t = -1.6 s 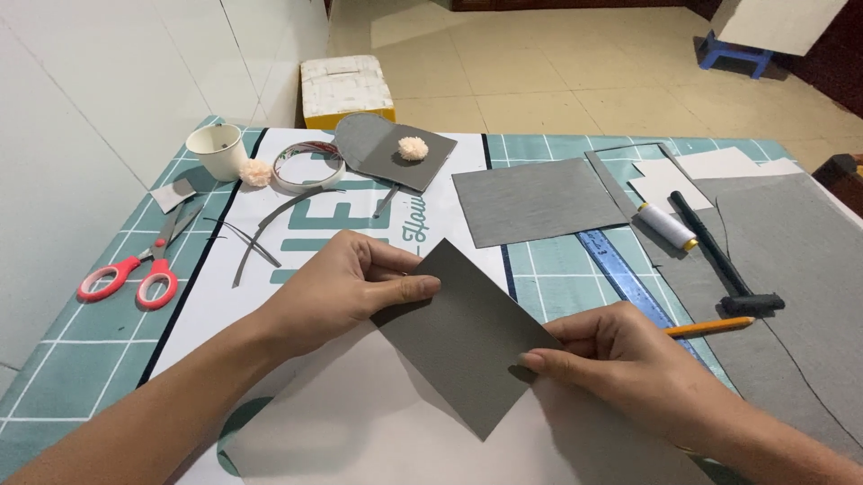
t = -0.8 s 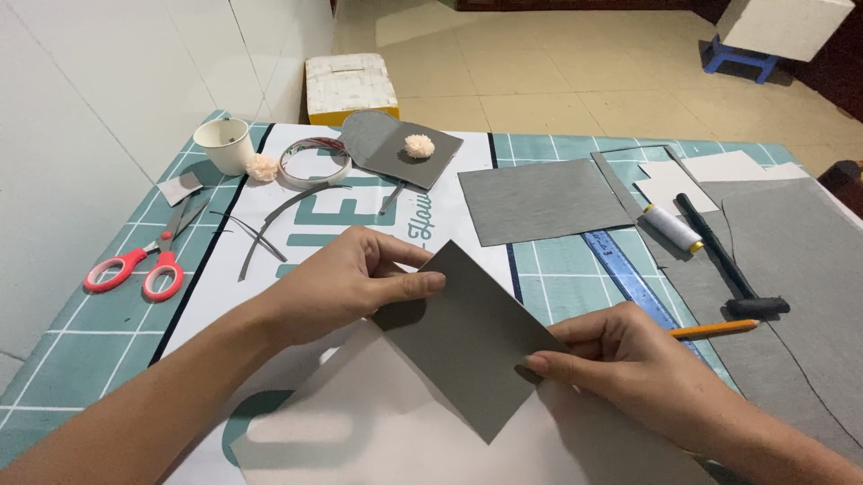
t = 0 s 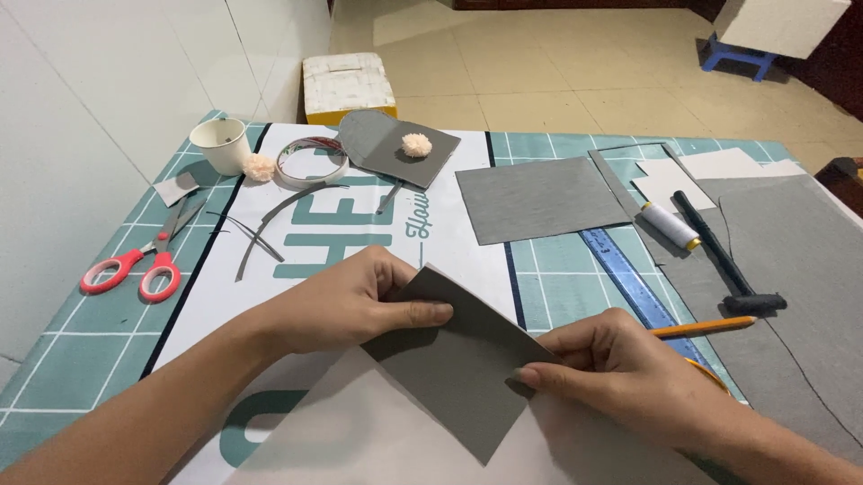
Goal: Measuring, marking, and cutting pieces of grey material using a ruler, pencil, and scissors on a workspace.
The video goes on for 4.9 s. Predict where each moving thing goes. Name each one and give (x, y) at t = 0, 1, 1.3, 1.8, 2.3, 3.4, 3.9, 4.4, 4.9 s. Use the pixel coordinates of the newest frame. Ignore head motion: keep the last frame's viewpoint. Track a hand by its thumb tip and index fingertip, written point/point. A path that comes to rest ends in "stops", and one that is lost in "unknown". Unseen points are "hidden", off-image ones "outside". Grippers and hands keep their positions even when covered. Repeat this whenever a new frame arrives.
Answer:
dark grey square card: (458, 364) (457, 361) (455, 361) (453, 353) (448, 371) (473, 309) (547, 305) (622, 367) (531, 362)
translucent pale pink sheet: (405, 445) (405, 447) (402, 446) (420, 456) (423, 477) (475, 454) (547, 465) (551, 461) (549, 458)
gold-handled scissors: (705, 373) (705, 373) (705, 373) hidden hidden (647, 358) (666, 323) (673, 304) (673, 308)
orange pencil: (699, 327) (699, 327) (699, 327) (699, 327) (699, 327) (699, 327) (726, 323) (851, 419) (841, 418)
left hand: (451, 316)/(430, 342) (448, 325)/(410, 332) (445, 326)/(451, 332) (437, 323)/(455, 318) (447, 326)/(445, 338) (481, 265)/(481, 249) (551, 233)/(556, 245) (590, 293)/(580, 298) (500, 304)/(503, 308)
right hand: (520, 370)/(513, 400) (516, 369)/(524, 405) (514, 368)/(516, 401) (522, 352)/(518, 387) (516, 367)/(512, 396) (672, 360)/(635, 292) (689, 333)/(670, 307) (688, 324)/(688, 308) (680, 322)/(661, 283)

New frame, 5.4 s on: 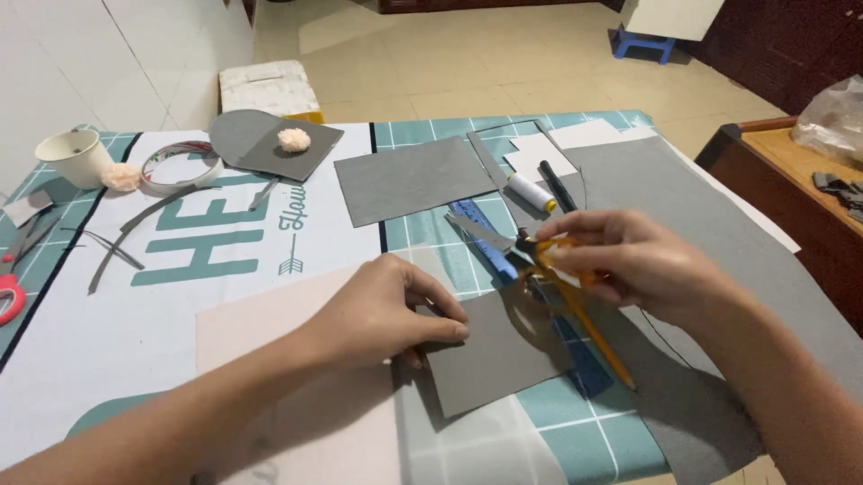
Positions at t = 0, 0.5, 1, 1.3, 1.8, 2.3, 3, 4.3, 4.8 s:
dark grey square card: (496, 350) (493, 344) (488, 347) (493, 346) (495, 341) (319, 302) (139, 294) (182, 295) (208, 260)
translucent pale pink sheet: (378, 411) (351, 408) (351, 408) (351, 408) (351, 408) (351, 408) (358, 386) (383, 376) (383, 376)
gold-handled scissors: (529, 259) (546, 197) (547, 203) (547, 201) (549, 203) (552, 192) (541, 202) (587, 199) (627, 181)
left hand: (470, 330)/(464, 332) (475, 329)/(446, 273) (435, 308)/(414, 293) (433, 316)/(417, 307) (433, 315)/(419, 316) (256, 281)/(238, 286) (347, 313)/(324, 271) (190, 303)/(188, 241) (205, 232)/(205, 265)
right hand: (558, 258)/(537, 243) (586, 214)/(570, 188) (589, 217)/(569, 191) (588, 216)/(569, 191) (587, 218)/(571, 193) (596, 213)/(571, 169) (583, 221)/(560, 184) (613, 186)/(626, 201) (635, 171)/(645, 181)

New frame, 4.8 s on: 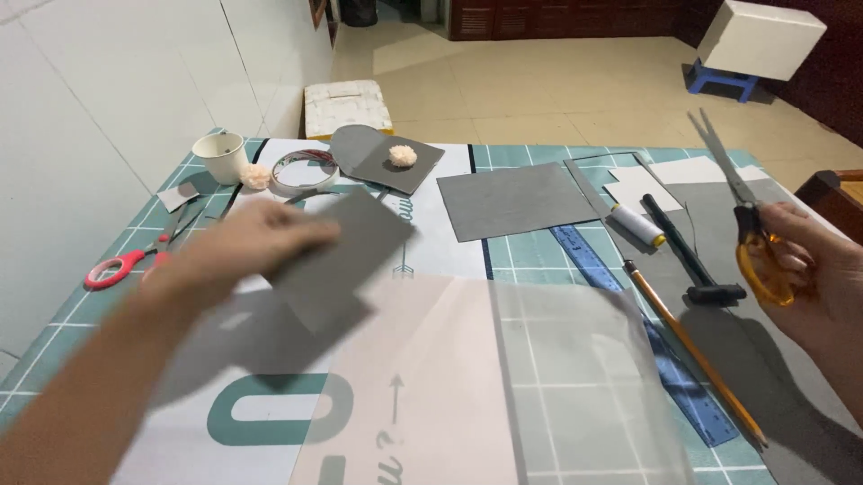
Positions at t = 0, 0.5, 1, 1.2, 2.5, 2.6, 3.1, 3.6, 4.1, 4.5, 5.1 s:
dark grey square card: (344, 259) (364, 352) (362, 359) (376, 349) (444, 286) (445, 295) (445, 303) (446, 302) (446, 304) (448, 308) (451, 315)
translucent pale pink sheet: (492, 384) (492, 384) (489, 388) (478, 391) (462, 395) (473, 398) (456, 407) (455, 406) (457, 407) stops
gold-handled scissors: (748, 222) (684, 272) (662, 275) (655, 279) stops
left hand: (340, 233)/(333, 262) (383, 340)/(393, 284) (384, 344)/(364, 293) (392, 329)/(395, 304) (422, 254)/(433, 267) (421, 264)/(431, 268) (420, 273)/(429, 268) (421, 273)/(427, 266) (421, 269)/(427, 269) (420, 278)/(426, 272) (418, 290)/(429, 279)
right hand: (757, 214)/(767, 224) (685, 258)/(704, 254) (674, 267)/(699, 265) (648, 277)/(665, 242) (472, 302)/(478, 323) (485, 285)/(489, 324) (480, 296)/(460, 290) (489, 283)/(465, 300) (493, 288)/(470, 305) (495, 294)/(472, 309) (498, 298)/(478, 292)

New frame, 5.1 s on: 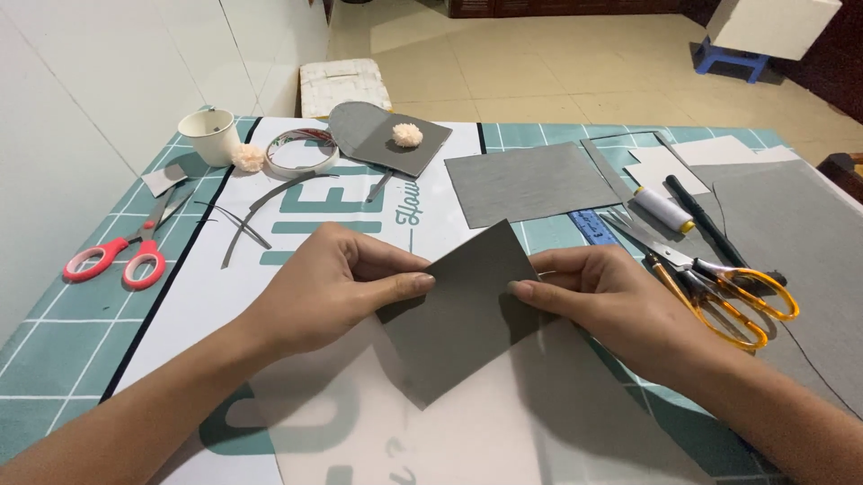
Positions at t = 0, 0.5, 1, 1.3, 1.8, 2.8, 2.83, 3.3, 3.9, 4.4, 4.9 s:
dark grey square card: (465, 313) (466, 318) (463, 327) (461, 330) (459, 330) (459, 333) (459, 333) (461, 337) (460, 337) (462, 347) (460, 345)
translucent pale pink sheet: (469, 418) (472, 420) (467, 430) (466, 432) stops
left hand: (428, 285)/(439, 271) (430, 305)/(440, 282) (448, 287)/(458, 263) (442, 287)/(452, 269) (445, 288)/(447, 271) (443, 288)/(450, 276) (443, 287)/(450, 277) (447, 291)/(456, 276) (444, 292)/(456, 276) (458, 309)/(444, 344) (456, 307)/(451, 334)
right hand: (515, 292)/(492, 284) (520, 294)/(497, 279) (514, 297)/(490, 281) (510, 303)/(486, 284) (511, 294)/(483, 294) (507, 306)/(486, 308) (506, 307)/(489, 308) (512, 292)/(481, 299) (509, 295)/(482, 294) (506, 298)/(481, 302) (505, 299)/(481, 302)

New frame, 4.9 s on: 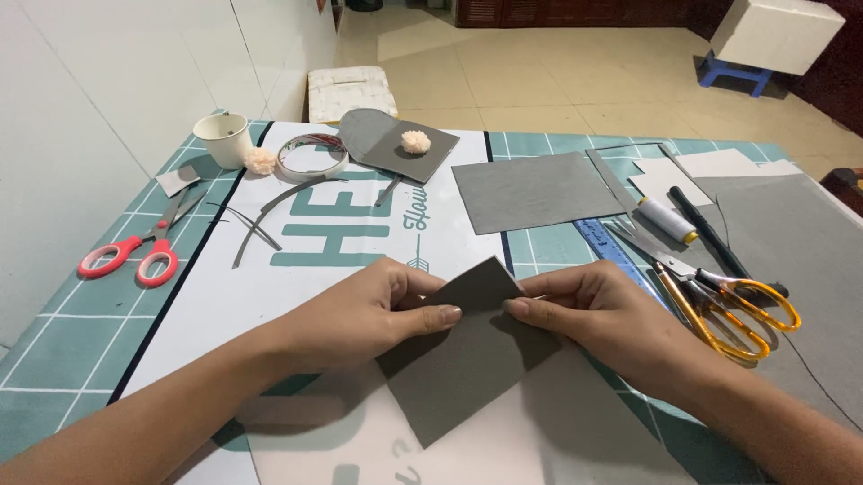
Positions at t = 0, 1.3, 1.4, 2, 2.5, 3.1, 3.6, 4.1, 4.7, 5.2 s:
dark grey square card: (467, 352) (445, 380) (446, 381) (427, 364) (383, 323) (367, 307) (355, 294) (355, 296) (348, 338) (353, 335)
translucent pale pink sheet: (472, 445) (489, 452) (487, 453) (465, 447) (424, 416) (414, 410) (403, 395) (382, 403) (335, 435) (343, 436)
gold-handled scissors: (703, 286) (703, 286) (703, 286) (703, 286) (704, 284) (748, 237) (564, 302) (564, 334) (600, 360) (597, 343)
left hand: (465, 313)/(458, 340) (488, 344)/(420, 355) (489, 344)/(420, 357) (467, 325)/(439, 351) (410, 293)/(362, 304) (399, 269)/(344, 288) (392, 263)/(368, 289) (392, 271)/(371, 294) (390, 317)/(371, 333) (392, 303)/(356, 316)
right hand: (512, 307)/(487, 310) (492, 322)/(466, 328) (492, 322)/(467, 329) (538, 261)/(516, 247) (744, 326)/(725, 277) (782, 307)/(785, 256) (581, 333)/(536, 278) (581, 367)/(533, 308) (633, 381)/(574, 341) (622, 364)/(570, 315)

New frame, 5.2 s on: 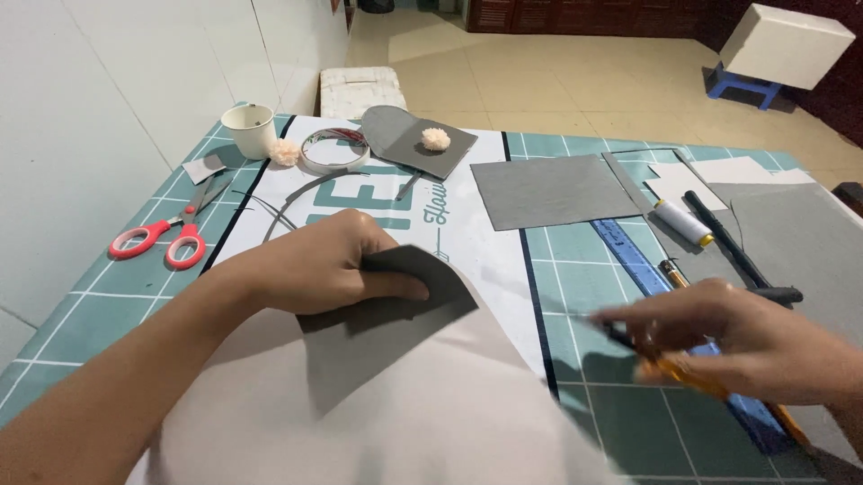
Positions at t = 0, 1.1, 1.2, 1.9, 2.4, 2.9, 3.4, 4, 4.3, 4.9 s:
dark grey square card: (382, 321) (383, 295) (385, 297) (402, 286) (429, 289) (455, 292) (459, 209) (418, 287) (447, 310) (480, 330)
translucent pale pink sheet: (371, 418) (407, 393) (407, 393) (431, 394) (392, 181) (419, 251) (421, 355) (411, 388) (440, 406) (474, 418)
gold-handled scissors: (620, 337) (596, 295) (592, 296) (608, 293) (660, 242) (616, 287) (664, 226) (614, 275) (629, 277) (629, 277)
left hand: (420, 291)/(384, 303) (386, 267)/(386, 242) (385, 269)/(385, 256) (399, 258)/(398, 256) (466, 275)/(438, 327) (459, 345)/(456, 366) (448, 177)/(456, 178) (424, 249)/(423, 264) (454, 270)/(451, 282) (482, 364)/(503, 282)
right hand: (642, 359)/(589, 312) (628, 323)/(607, 278) (622, 326)/(606, 287) (617, 319)/(608, 272) (667, 268)/(669, 231) (634, 316)/(613, 275) (668, 253)/(666, 227) (635, 307)/(606, 275) (587, 306)/(568, 265) (551, 372)/(510, 315)

